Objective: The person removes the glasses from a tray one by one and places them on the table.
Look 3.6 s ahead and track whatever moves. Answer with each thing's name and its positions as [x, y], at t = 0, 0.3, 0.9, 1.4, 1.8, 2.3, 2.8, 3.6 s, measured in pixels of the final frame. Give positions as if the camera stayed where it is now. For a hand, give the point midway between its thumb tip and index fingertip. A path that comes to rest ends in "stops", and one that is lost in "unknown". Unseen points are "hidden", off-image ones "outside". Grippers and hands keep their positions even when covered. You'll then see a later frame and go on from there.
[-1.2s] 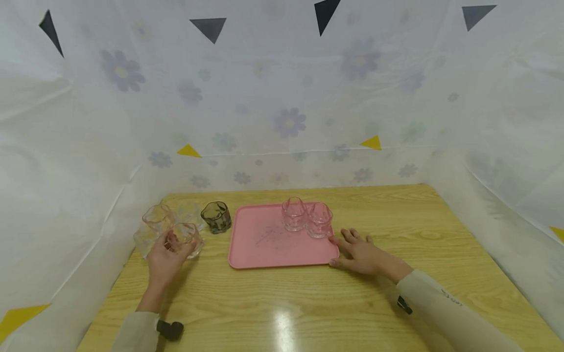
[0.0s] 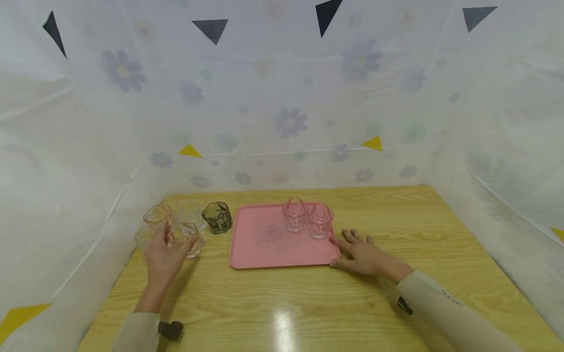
left hand: [184, 228] [187, 222] [237, 218] [273, 217] [288, 215] [293, 211] stops

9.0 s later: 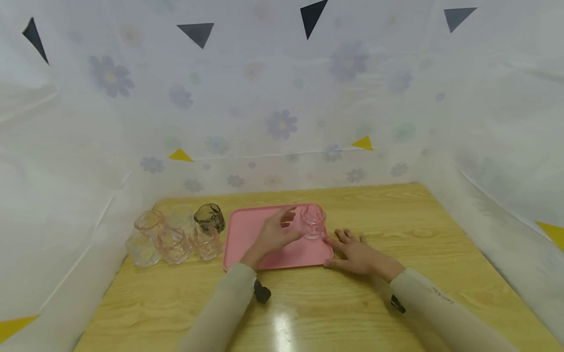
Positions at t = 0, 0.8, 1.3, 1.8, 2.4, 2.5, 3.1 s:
clear pink glass: [313, 221] [313, 222] [312, 222] [300, 224] [264, 235] [258, 238] [218, 256]
left hand: [304, 219] [315, 217] [315, 217] [304, 220] [265, 232] [259, 235] [218, 255]

